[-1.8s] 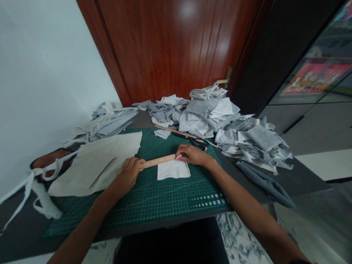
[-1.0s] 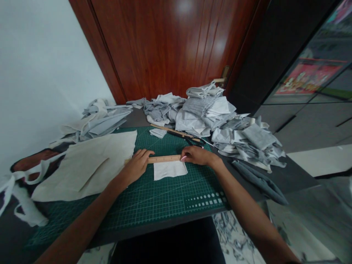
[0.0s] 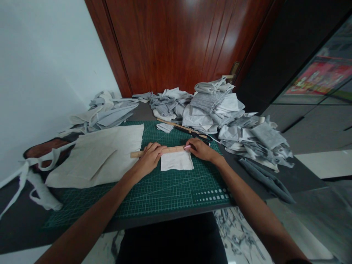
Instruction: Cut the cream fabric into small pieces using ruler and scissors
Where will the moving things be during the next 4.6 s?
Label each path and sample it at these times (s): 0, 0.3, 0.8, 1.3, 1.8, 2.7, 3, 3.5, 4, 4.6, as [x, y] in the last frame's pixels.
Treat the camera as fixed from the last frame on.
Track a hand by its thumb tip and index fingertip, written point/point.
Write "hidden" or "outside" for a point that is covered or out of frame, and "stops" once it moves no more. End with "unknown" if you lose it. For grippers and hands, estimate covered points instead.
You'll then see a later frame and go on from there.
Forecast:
pink tailor's chalk: [188, 147] [189, 145] [189, 145] [189, 146] [189, 145] [185, 147] [179, 146] [165, 149] [168, 153] [164, 155]
left hand: [161, 153]/[168, 148] [159, 151]/[168, 147] [162, 154]/[170, 149] [161, 153]/[171, 148] [161, 153]/[171, 149] [160, 152]/[169, 150] [162, 150]/[167, 150] [161, 151]/[165, 153] [161, 153]/[166, 154] [160, 152]/[164, 156]
right hand: [185, 148]/[186, 149] [187, 146]/[187, 147] [187, 145]/[187, 147] [187, 146]/[188, 148] [187, 146]/[188, 148] [184, 149]/[183, 150] [177, 149]/[176, 146] [164, 150]/[164, 151] [167, 154]/[166, 155] [163, 156]/[163, 157]

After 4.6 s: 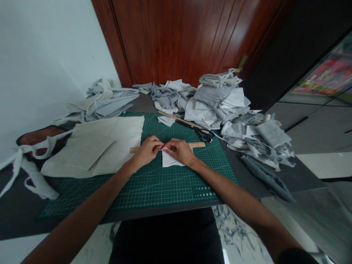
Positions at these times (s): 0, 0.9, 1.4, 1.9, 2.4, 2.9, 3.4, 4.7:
pink tailor's chalk: [164, 149] [169, 149] [177, 148] [184, 147] [192, 146] [193, 145] [171, 149] [165, 150]
right hand: [164, 150]/[163, 150] [169, 150]/[168, 150] [176, 149]/[176, 149] [183, 148]/[184, 149] [191, 148]/[192, 148] [189, 146]/[190, 147] [170, 150]/[169, 150] [165, 151]/[164, 152]

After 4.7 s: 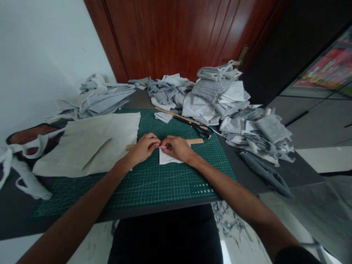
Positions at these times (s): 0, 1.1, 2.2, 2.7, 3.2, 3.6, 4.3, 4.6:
pink tailor's chalk: [162, 147] [179, 144] [194, 142] [181, 145] [188, 144] [194, 142] [184, 134] [184, 135]
right hand: [162, 149]/[161, 149] [178, 146]/[179, 147] [194, 146]/[194, 146] [180, 147]/[181, 147] [187, 146]/[187, 146] [193, 143]/[193, 144] [186, 132]/[185, 126] [185, 139]/[183, 136]

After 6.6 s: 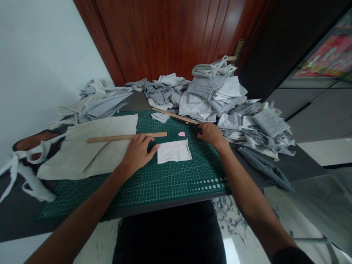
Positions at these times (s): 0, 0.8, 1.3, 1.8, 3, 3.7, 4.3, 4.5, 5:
small cream fabric piece: [174, 151] [150, 154] [151, 155] [148, 158] [149, 163] stops
black tailor's scissors: [191, 125] [179, 126] [189, 136] [188, 141] [188, 148] [180, 151] stops
left hand: [157, 145]/[154, 143] [142, 145]/[139, 149] [160, 141]/[160, 145] [158, 144]/[155, 148] [166, 149]/[164, 151] stops
right hand: [199, 134]/[198, 129] [186, 137]/[187, 127] [200, 145]/[199, 141] [204, 151]/[199, 147] [208, 156]/[201, 153] [200, 161]/[197, 159] stops

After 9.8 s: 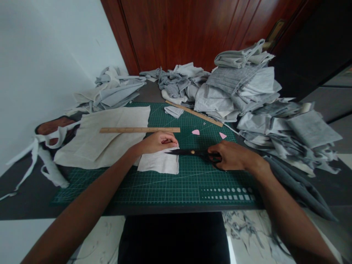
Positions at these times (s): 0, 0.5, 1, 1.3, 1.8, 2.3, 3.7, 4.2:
black tailor's scissors: [196, 153] [191, 153] [191, 153] [191, 153] [191, 153] [191, 153] [192, 156] [187, 155]
right hand: [218, 164]/[215, 162] [213, 165]/[210, 163] [212, 163]/[210, 162] [213, 163]/[210, 162] [214, 162]/[212, 162] [214, 162]/[212, 162] [210, 168]/[212, 167] [204, 169]/[206, 167]

